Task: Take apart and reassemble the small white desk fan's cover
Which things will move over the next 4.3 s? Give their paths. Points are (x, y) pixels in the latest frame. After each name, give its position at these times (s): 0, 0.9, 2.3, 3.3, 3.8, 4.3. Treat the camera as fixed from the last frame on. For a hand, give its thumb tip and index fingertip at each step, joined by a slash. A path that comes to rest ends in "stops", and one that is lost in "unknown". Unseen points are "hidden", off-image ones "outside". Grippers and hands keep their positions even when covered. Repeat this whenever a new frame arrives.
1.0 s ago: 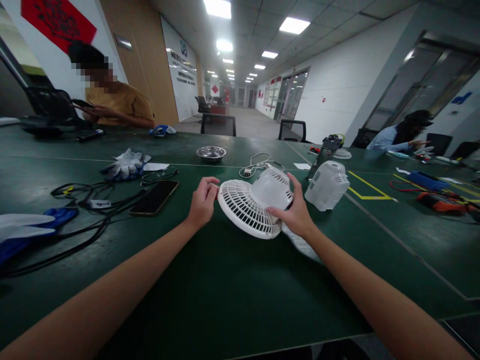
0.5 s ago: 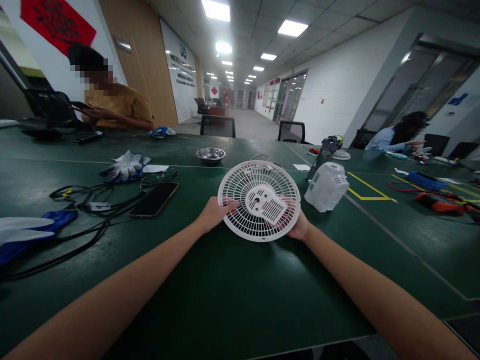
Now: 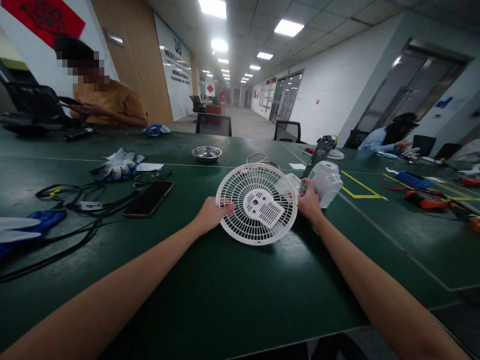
white vented motor cover: (283, 190) (298, 189) hidden hidden hidden hidden
left hand: (236, 205)/(235, 209) (234, 206)/(234, 207) (235, 206)/(235, 207) (234, 206)/(233, 209) (233, 205)/(232, 206) (211, 183)/(226, 193)

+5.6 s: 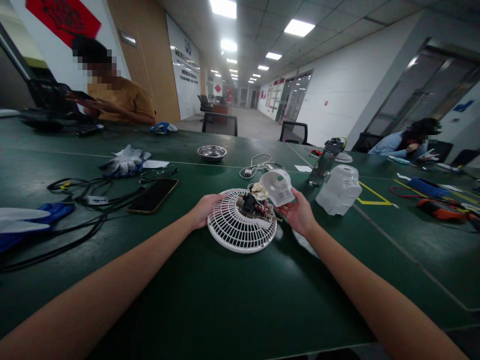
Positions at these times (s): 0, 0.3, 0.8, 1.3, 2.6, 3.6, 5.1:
white fan grille with motor: (242, 219) (242, 222) (244, 227) (239, 238) (239, 238) (250, 236) (247, 215)
white vented motor cover: (277, 187) (261, 190) (258, 199) (257, 204) (255, 207) (255, 208) (268, 196)
left hand: (227, 196)/(231, 197) (227, 195)/(229, 197) (245, 213)/(247, 191) (247, 221)/(245, 204) unknown
right hand: (292, 189)/(282, 189) (269, 208)/(281, 182) (265, 215)/(270, 185) (265, 219)/(267, 188) (256, 225)/(263, 195) (264, 235)/(262, 195) (266, 214)/(283, 179)

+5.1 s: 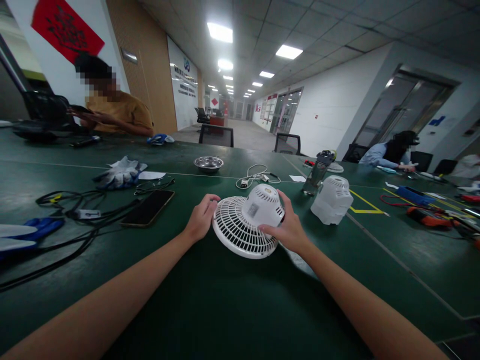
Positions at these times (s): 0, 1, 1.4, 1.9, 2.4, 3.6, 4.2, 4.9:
white vented motor cover: (264, 207) (292, 204) (301, 203) (302, 205) (302, 205) hidden hidden hidden
white vented motor cover: hidden hidden hidden hidden hidden hidden (341, 183) (280, 200)
stack of white motor covers: (332, 200) (332, 200) (332, 200) (331, 196) (335, 180) (330, 193) (327, 200) (327, 200)
left hand: (218, 201)/(222, 200) (227, 207)/(226, 208) (225, 208)/(223, 208) stops

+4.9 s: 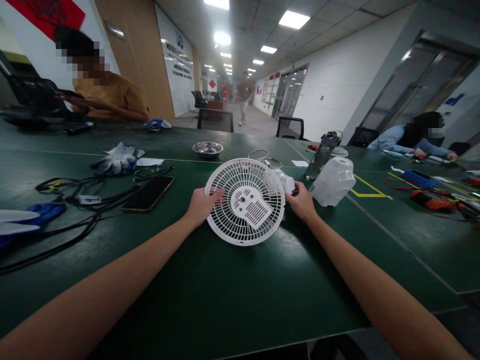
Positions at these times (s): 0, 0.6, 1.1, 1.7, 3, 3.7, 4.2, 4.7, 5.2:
white fan grille with motor: (245, 202) (246, 202) (245, 196) (239, 213) (239, 216) (242, 224) (238, 233) stops
white vented motor cover: (282, 184) (277, 189) (276, 187) (276, 186) (268, 181) (255, 196) (254, 201) stops
left hand: (224, 190)/(224, 193) (225, 189)/(224, 193) (219, 184)/(221, 189) (221, 191)/(227, 193) (223, 193)/(227, 194) (237, 206)/(245, 183) (246, 220)/(244, 197) (244, 218)/(246, 198) unknown
right hand: (282, 191)/(291, 182) (280, 190)/(280, 191) (268, 197)/(263, 198) (260, 215)/(269, 199) (280, 187)/(284, 177) (259, 214)/(268, 181) (261, 219)/(264, 185) (257, 219)/(262, 185) (257, 218)/(262, 186)

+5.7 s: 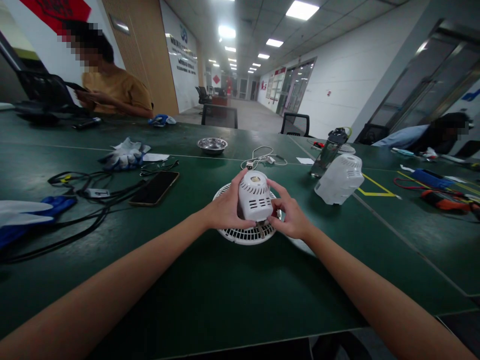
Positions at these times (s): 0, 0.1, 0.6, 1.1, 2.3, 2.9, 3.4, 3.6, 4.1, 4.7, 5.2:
white fan grille with motor: (245, 219) (245, 219) (245, 219) (247, 221) (248, 197) (258, 191) (262, 194) (262, 196) (252, 190) stops
white vented motor cover: (255, 195) (256, 195) (256, 196) (259, 195) (276, 181) (274, 187) (280, 179) (301, 171) (308, 182) (309, 189) (309, 189)
left hand: (252, 226)/(246, 167) (253, 225)/(248, 168) (253, 224)/(251, 173) (255, 214)/(249, 170) (213, 171)/(223, 166) (239, 196)/(238, 193) (241, 198)/(238, 198) (241, 200)/(239, 199) (234, 196)/(232, 194) stops
right hand: (266, 219)/(267, 181) (266, 219)/(267, 181) (268, 221)/(264, 184) (260, 213)/(269, 180) (274, 198)/(287, 170) (280, 190)/(268, 192) (285, 186)/(283, 174) (300, 180)/(312, 168) (304, 191)/(317, 181) (335, 183)/(359, 169) (326, 186)/(351, 183)

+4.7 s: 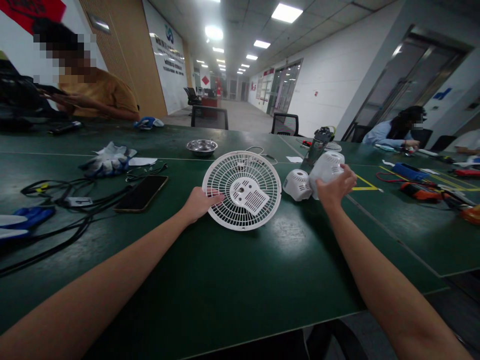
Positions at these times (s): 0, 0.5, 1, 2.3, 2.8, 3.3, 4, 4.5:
white vented motor cover: hidden hidden hidden hidden hidden (336, 156) (278, 181) (273, 183)
stack of white motor covers: (326, 174) (328, 171) (317, 160) (325, 171) (323, 173) stops
right hand: (322, 180)/(342, 165) (314, 183)/(337, 179) (305, 171)/(329, 165) (323, 171)/(344, 164) unknown

